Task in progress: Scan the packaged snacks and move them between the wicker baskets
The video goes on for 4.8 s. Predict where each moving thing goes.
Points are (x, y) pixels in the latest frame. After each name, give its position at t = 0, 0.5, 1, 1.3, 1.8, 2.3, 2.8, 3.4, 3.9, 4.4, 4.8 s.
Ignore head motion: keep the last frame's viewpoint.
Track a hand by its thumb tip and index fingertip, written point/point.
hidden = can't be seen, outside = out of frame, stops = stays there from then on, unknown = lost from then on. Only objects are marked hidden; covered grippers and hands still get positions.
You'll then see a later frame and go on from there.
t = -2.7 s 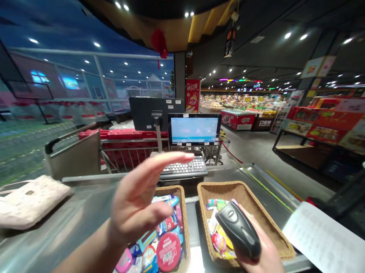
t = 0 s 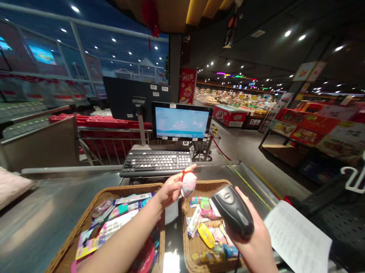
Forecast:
black barcode scanner: (233, 212) (179, 224) (149, 235) (146, 238) (153, 232) (156, 231) (185, 223) (252, 222) (261, 215) (269, 217) (260, 212)
red and white candy egg: (188, 183) (143, 180) (113, 190) (116, 192) (119, 213) (109, 243) hidden hidden hidden hidden hidden
small yellow candy pack: (206, 236) (206, 236) (206, 236) (206, 236) (206, 236) (206, 236) (206, 236) (206, 236) (206, 236) (213, 236) (218, 206)
left hand: (184, 185)/(195, 172) (135, 180)/(151, 166) (102, 191)/(125, 171) (108, 195)/(123, 174) (118, 208)/(128, 203) (109, 232)/(112, 238) (124, 218)/(133, 204) (201, 214)/(207, 203) (209, 235)/(220, 224) (214, 227)/(221, 222) (211, 205)/(212, 202)
right hand: (228, 216)/(235, 191) (179, 232)/(173, 210) (148, 248)/(141, 223) (147, 249)/(140, 225) (151, 246)/(148, 222) (155, 246)/(152, 221) (186, 235)/(183, 212) (244, 229)/(251, 205) (255, 223)/(259, 205) (262, 225)/(265, 205) (253, 220)/(257, 201)

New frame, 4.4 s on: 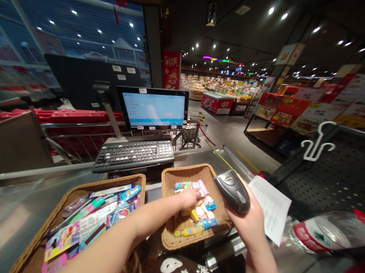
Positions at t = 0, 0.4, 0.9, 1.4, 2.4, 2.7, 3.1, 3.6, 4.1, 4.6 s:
black barcode scanner: (232, 192) (225, 189) (199, 189) (142, 205) (119, 215) (120, 214) (126, 210) (135, 209) (180, 192) (212, 184)
small yellow candy pack: (194, 215) (195, 188) (170, 173) (123, 165) (97, 185) (106, 193) (110, 201) (111, 201) (106, 203) (106, 203)
left hand: (194, 207)/(202, 202) (188, 188)/(189, 186) (159, 173)/(160, 172) (107, 169)/(110, 168) (78, 192)/(80, 190) (95, 199)/(92, 199) (102, 204)/(98, 208) (107, 197)/(108, 194) (162, 189)/(162, 182) (189, 194)/(189, 191)
right hand: (226, 199)/(230, 182) (219, 197)/(223, 179) (192, 195)/(201, 171) (145, 216)/(134, 197) (124, 227)/(113, 208) (126, 227)/(116, 207) (130, 224)/(123, 205) (140, 223)/(130, 206) (180, 203)/(180, 186) (208, 191)/(213, 177)

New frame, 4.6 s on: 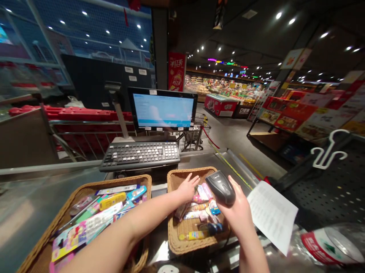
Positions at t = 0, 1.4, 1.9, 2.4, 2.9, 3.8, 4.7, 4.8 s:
black barcode scanner: (221, 188) (225, 184) (202, 188) (155, 204) (144, 211) (148, 211) (187, 203) (200, 199)
pink candy bottle: (198, 198) (194, 186) (169, 163) (130, 165) (121, 169) (116, 201) (128, 198) (128, 198)
left hand: (194, 196)/(194, 194) (191, 183)/(191, 184) (157, 166)/(158, 164) (115, 170)/(117, 168) (103, 176)/(105, 173) (103, 209)/(99, 208) (141, 193)/(140, 183) (157, 191)/(156, 179)
right hand: (217, 195)/(222, 181) (223, 191)/(226, 177) (202, 195)/(201, 175) (160, 215)/(148, 195) (148, 221)/(139, 202) (153, 223)/(144, 203) (187, 213)/(186, 193) (199, 209)/(198, 190)

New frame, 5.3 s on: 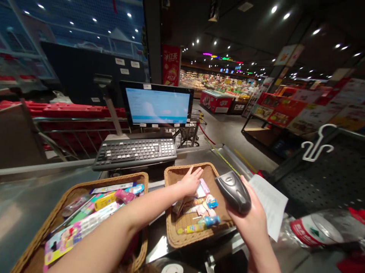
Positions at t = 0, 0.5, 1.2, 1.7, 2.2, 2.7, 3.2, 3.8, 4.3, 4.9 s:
black barcode scanner: (233, 193) (237, 190) (234, 189) (220, 187) (172, 195) (148, 206) (141, 209) (139, 209) (145, 206) (205, 190)
flat white snack box with red edge: hidden hidden (199, 191) (182, 180) (137, 180) (110, 191) (90, 200) (69, 238) (68, 246) (64, 244)
left hand: (198, 197)/(200, 182) (203, 198)/(201, 182) (195, 205)/(198, 181) (176, 192)/(177, 170) (131, 192)/(129, 169) (102, 205)/(101, 181) (88, 214)/(79, 190) (58, 260)/(64, 224) (65, 244)/(66, 226) (157, 195)/(158, 184)
right hand: (228, 200)/(234, 181) (232, 196)/(237, 179) (229, 195)/(234, 179) (214, 195)/(223, 177) (175, 206)/(170, 186) (155, 218)/(145, 200) (148, 221)/(137, 204) (144, 220)/(134, 206) (149, 218)/(142, 201) (202, 201)/(206, 183)

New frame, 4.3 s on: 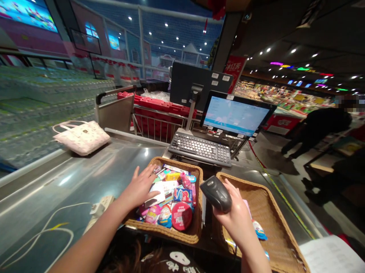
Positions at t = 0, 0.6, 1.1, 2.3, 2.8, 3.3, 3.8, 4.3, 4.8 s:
black barcode scanner: (216, 194) (279, 211) (307, 223) (319, 222) (312, 218) (287, 200) (226, 187) (209, 189) (211, 190)
small green candy pack: (242, 203) (242, 203) hidden (248, 211) (255, 192) (227, 163) (191, 151) (179, 152) (179, 160)
left hand: (156, 190)/(157, 179) (220, 190)/(221, 181) (243, 202)/(243, 205) (248, 209)/(247, 206) (244, 188)/(248, 188) (216, 163)/(217, 164) (181, 154)/(183, 154) (168, 155)/(171, 156) (167, 161)/(170, 162)
right hand: (219, 206)/(214, 189) (273, 219)/(280, 204) (303, 232)/(309, 216) (311, 226)/(320, 215) (305, 223)/(313, 210) (278, 206)/(286, 188) (226, 196)/(223, 179) (212, 200)/(205, 181) (215, 203)/(209, 185)

